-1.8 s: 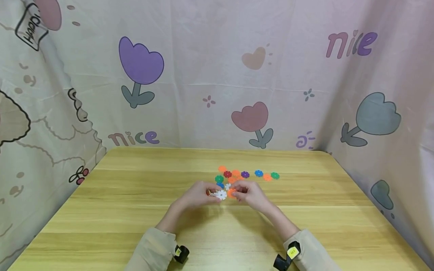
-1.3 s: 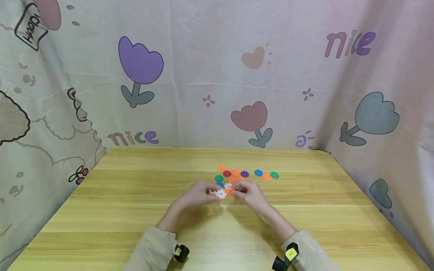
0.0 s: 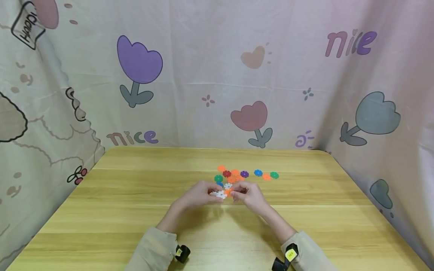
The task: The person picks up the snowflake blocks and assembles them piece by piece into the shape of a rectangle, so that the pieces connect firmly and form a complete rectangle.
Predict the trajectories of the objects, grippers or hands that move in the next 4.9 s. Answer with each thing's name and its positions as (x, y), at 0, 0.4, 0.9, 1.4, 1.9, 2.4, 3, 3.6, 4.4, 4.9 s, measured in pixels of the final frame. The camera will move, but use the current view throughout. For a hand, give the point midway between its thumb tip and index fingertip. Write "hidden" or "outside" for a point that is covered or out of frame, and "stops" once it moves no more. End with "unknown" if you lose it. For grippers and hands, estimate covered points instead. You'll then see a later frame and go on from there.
right hand: (225, 195) (225, 196) (230, 192) (236, 191) (231, 193) (233, 198) (233, 198) (234, 191) (228, 188) (228, 188)

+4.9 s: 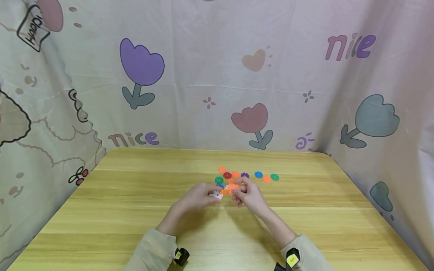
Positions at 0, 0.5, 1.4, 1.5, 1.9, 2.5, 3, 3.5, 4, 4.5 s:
white and orange snowflake block chain: (217, 196) (219, 196) (212, 208) (213, 211) (216, 219) stops
orange snowflake block: (233, 188) (233, 188) (231, 186) (231, 186) (225, 188) (222, 186) stops
pink snowflake block: (242, 192) (242, 192) (242, 192) (242, 192) (242, 192) (242, 192) (242, 193) (242, 194) (241, 194) (233, 186)
left hand: (218, 199) (219, 200) (223, 193) (223, 193) (222, 188) (218, 187) stops
right hand: (228, 189) (228, 189) (230, 186) (230, 187) (224, 188) (232, 183) (237, 193) (238, 197) (237, 194) (229, 186)

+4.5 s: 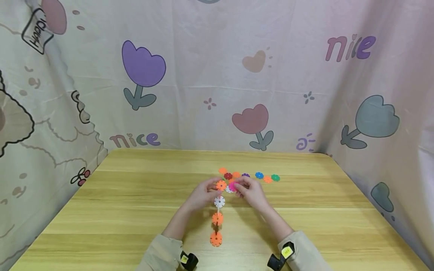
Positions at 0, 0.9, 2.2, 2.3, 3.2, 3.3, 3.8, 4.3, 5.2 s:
orange snowflake block: (221, 186) (221, 185) (219, 187) (219, 189) (213, 187) stops
pink snowflake block: (233, 187) (230, 186) (228, 187) (227, 188) (221, 187) stops
right hand: (230, 186) (226, 188) (224, 190) (224, 190) (233, 185) (238, 183) (258, 173) (258, 174) (259, 178)

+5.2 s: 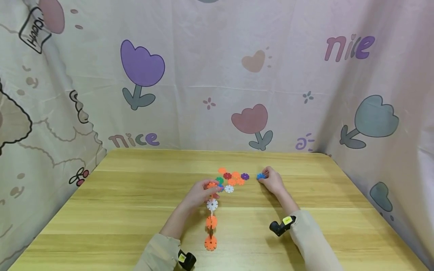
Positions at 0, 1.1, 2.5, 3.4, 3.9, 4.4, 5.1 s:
blue snowflake block: (261, 177) (235, 185) (228, 187) (227, 188) (226, 188) (225, 188) (222, 187)
right hand: (258, 178) (229, 186) (224, 188) (223, 188) (224, 188) (223, 190) (241, 187)

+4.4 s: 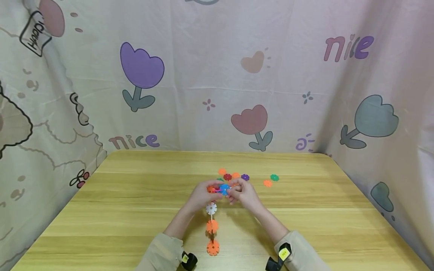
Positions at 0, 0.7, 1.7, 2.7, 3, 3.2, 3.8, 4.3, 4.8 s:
orange snowflake block: (268, 183) (268, 183) (267, 183) (261, 187) (254, 187) (248, 186) (234, 188) stops
right hand: (223, 191) (241, 188) (264, 183) (258, 188) (250, 188) (245, 187) (232, 187) stops

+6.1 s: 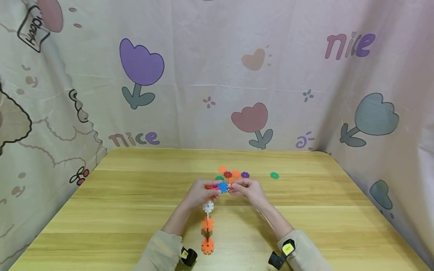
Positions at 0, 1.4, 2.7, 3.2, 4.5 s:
purple snowflake block: (245, 175) (245, 175) (245, 175) (249, 179) (237, 184)
right hand: (227, 187) (233, 183) (242, 176) (246, 181) (234, 185)

